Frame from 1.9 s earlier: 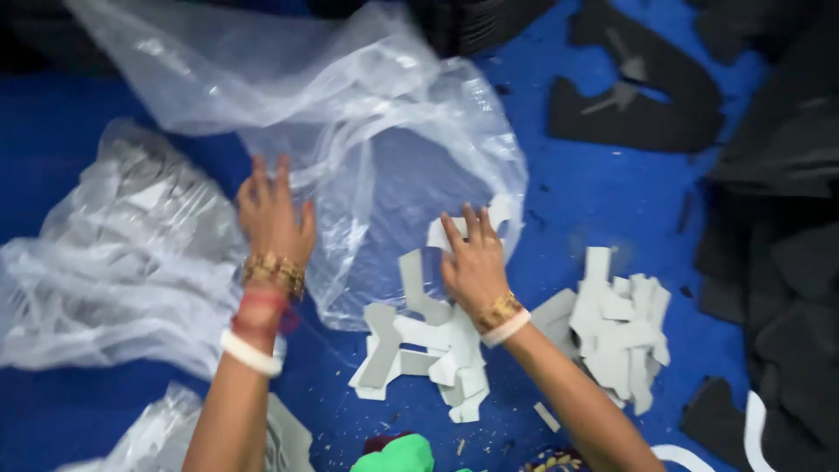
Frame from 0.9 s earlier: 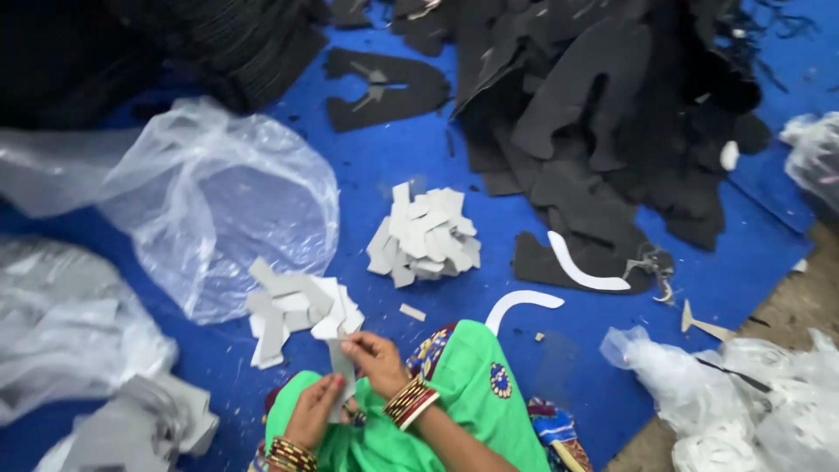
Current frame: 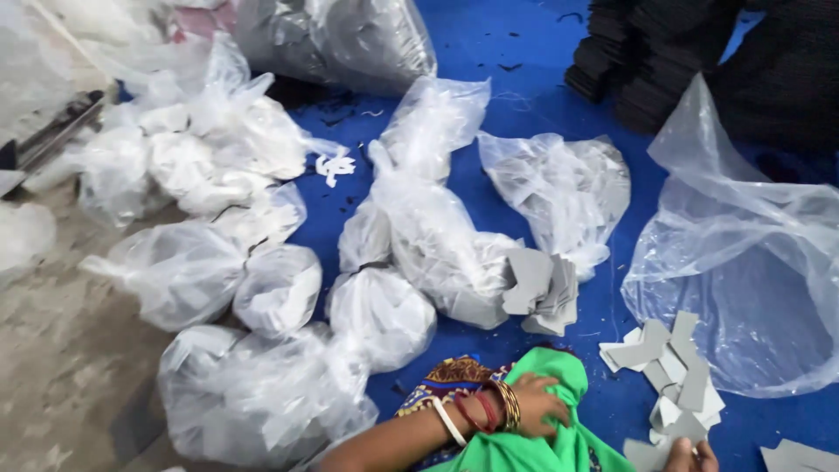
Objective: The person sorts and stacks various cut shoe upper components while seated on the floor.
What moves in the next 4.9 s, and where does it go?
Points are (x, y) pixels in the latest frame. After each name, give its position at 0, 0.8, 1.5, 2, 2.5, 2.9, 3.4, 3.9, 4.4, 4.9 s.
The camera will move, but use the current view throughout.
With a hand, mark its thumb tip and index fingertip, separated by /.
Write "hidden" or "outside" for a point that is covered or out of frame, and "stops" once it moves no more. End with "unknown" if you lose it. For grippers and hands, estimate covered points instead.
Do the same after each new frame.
small bunch of grey angled shoe pieces: (659, 446) (634, 426) (556, 358) (574, 373) (558, 364) (563, 356) (562, 355) (561, 356) stops
grey angled shoe piece: (690, 357) (690, 357) (690, 357) (690, 357) (690, 357) (690, 357) (690, 357) (694, 352) (828, 422) hidden
light grey angled shoe piece: hidden hidden hidden hidden hidden (677, 426) outside hidden hidden hidden
left hand: (550, 436)/(566, 426) (630, 411)/(638, 397) (564, 360)/(584, 364) (583, 374)/(598, 384) (565, 350)/(580, 365) (574, 357)/(586, 361) (571, 352)/(582, 362) (569, 352)/(581, 365) stops
right hand: (685, 439)/(692, 436) (665, 426)/(678, 410) (631, 364)/(623, 336) (656, 423)/(668, 426) unknown

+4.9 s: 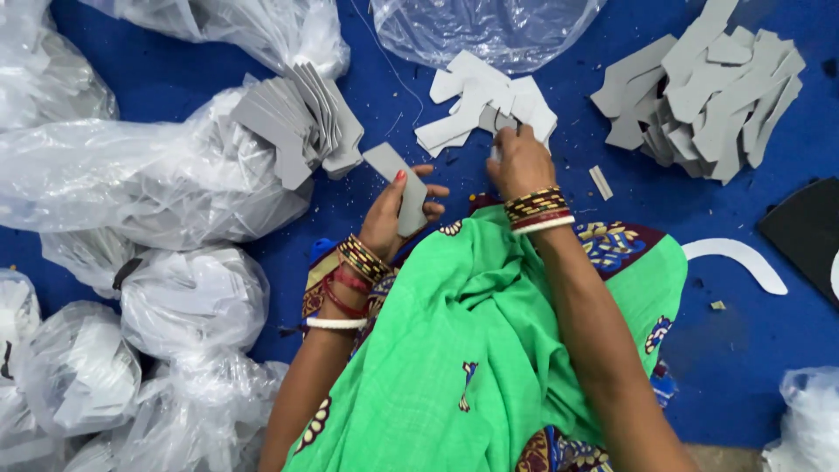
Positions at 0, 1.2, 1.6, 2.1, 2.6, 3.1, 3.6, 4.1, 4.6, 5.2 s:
small bunch of grey angled shoe pieces: (404, 186) (393, 188) (396, 186) (416, 188) (380, 179) (383, 183) (381, 181) (389, 186) (378, 182) (372, 188)
light grey angled shoe piece: (532, 109) (540, 120) (540, 131) (430, 197) hidden hidden hidden hidden hidden hidden
light grey angled shoe piece: hidden hidden hidden (526, 120) (530, 111) (541, 100) hidden hidden hidden hidden
light grey angled shoe piece: hidden hidden hidden hidden hidden (538, 143) (538, 143) (596, 64) (612, 96) (734, 74)
grey angled shoe piece: hidden hidden hidden hidden (505, 141) (505, 141) (505, 141) (505, 141) (505, 141) (488, 115)
left hand: (399, 172)/(430, 170) (389, 174)/(419, 171) (390, 173)/(421, 170) (398, 167)/(443, 169) (390, 174)/(407, 175) (390, 173)/(407, 173) (389, 176)/(405, 175) (398, 180)/(410, 178) (391, 182)/(403, 178) (383, 186)/(395, 181)
right hand: (492, 162)/(505, 137) (525, 156)/(559, 144) (560, 146)/(567, 136) (442, 178)/(433, 172) (536, 134)/(554, 114) (569, 123)/(580, 113) (579, 123)/(601, 118) (578, 119)/(583, 103) (648, 99)/(659, 86) (477, 115)/(490, 87)

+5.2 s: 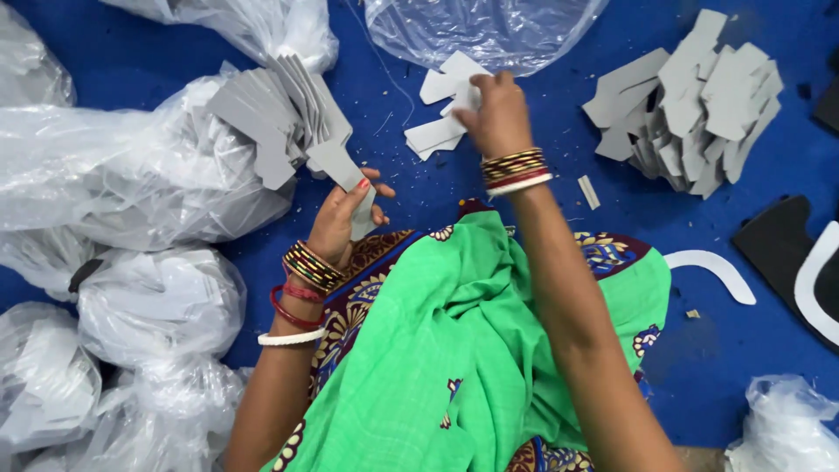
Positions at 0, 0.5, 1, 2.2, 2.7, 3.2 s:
grey angled shoe piece: (475, 111) (420, 99) hidden hidden hidden hidden
light grey angled shoe piece: hidden (460, 82) (460, 82) (453, 62) (464, 69) (509, 59)
left hand: (363, 182)/(376, 176) (368, 174)/(391, 172) (367, 189)/(369, 148) (351, 173)/(375, 171) (365, 177)/(387, 157) (363, 179)/(377, 152)
right hand: (463, 110)/(478, 82) (437, 146)/(439, 138) (437, 136)/(429, 107) (460, 82)/(455, 63) (467, 123)/(462, 111) (526, 87)/(526, 70)

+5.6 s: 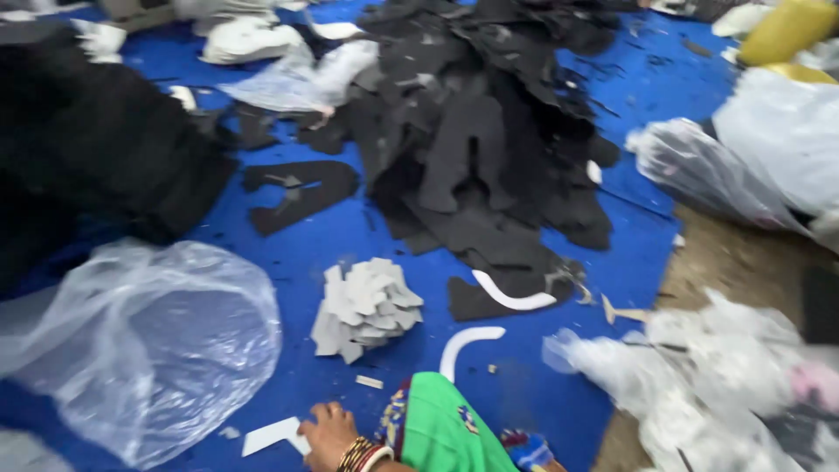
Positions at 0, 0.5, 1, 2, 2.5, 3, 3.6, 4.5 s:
light grey angled shoe piece: (279, 435) (256, 425) (297, 444) (247, 461) (310, 283) hidden hidden hidden
right hand: (304, 463)/(298, 438) (278, 424)/(277, 418) (310, 444)/(310, 441) (315, 449)/(303, 436) (361, 276)/(363, 258) outside outside outside

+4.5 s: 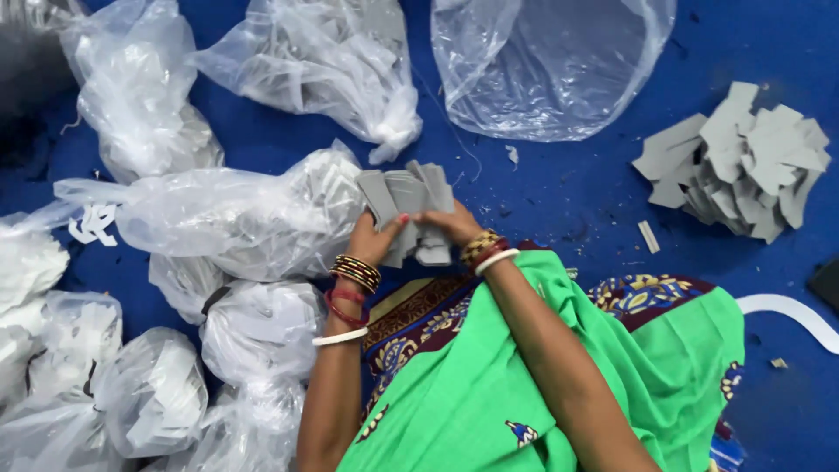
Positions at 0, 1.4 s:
empty clear plastic bag: (548, 55) outside
thick stack of grey shoe pieces: (409, 207) (539, 232)
left hand: (400, 213)/(389, 204) (461, 84)/(464, 79)
right hand: (420, 215)/(423, 199) (572, 234)/(538, 217)

